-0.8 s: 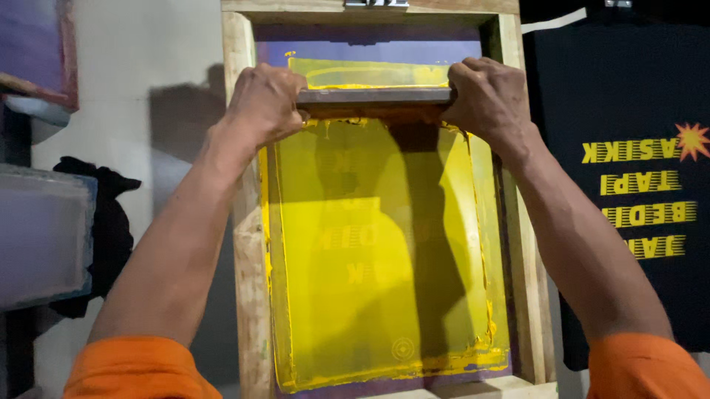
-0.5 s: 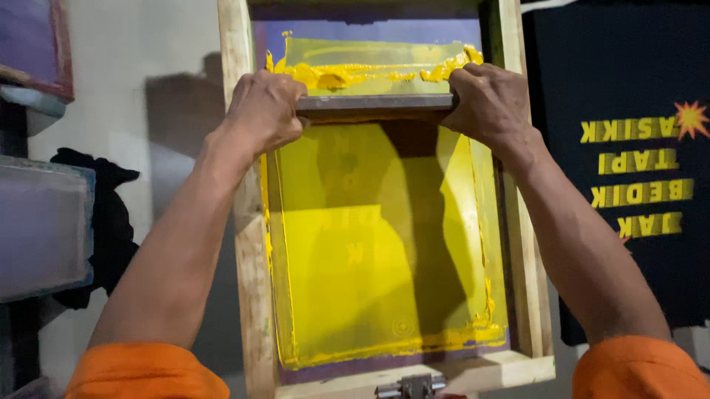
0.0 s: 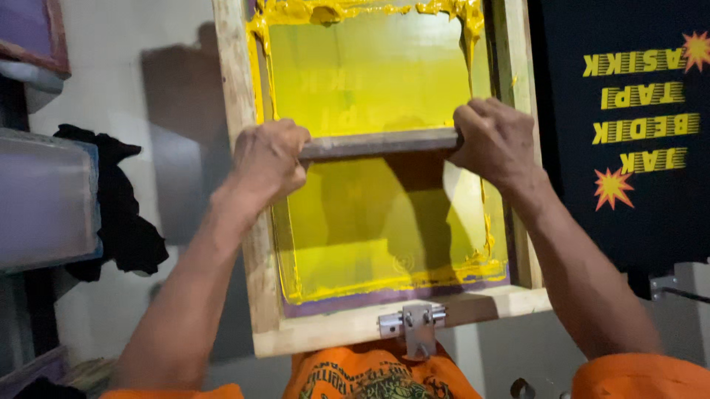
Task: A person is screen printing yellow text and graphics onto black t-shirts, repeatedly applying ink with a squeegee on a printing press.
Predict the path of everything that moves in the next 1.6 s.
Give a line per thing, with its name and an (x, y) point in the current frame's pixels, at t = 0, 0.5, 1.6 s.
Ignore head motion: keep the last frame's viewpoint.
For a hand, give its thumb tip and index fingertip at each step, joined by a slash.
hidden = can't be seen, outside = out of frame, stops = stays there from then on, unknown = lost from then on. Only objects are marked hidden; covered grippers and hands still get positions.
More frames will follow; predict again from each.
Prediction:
wooden squeegee: (379, 144) (394, 272) (373, 58)
left hand: (285, 165)/(302, 162) (301, 297)/(318, 288) (287, 84)/(292, 75)
right hand: (459, 145)/(467, 138) (475, 271)/(479, 271) (455, 71)/(460, 64)

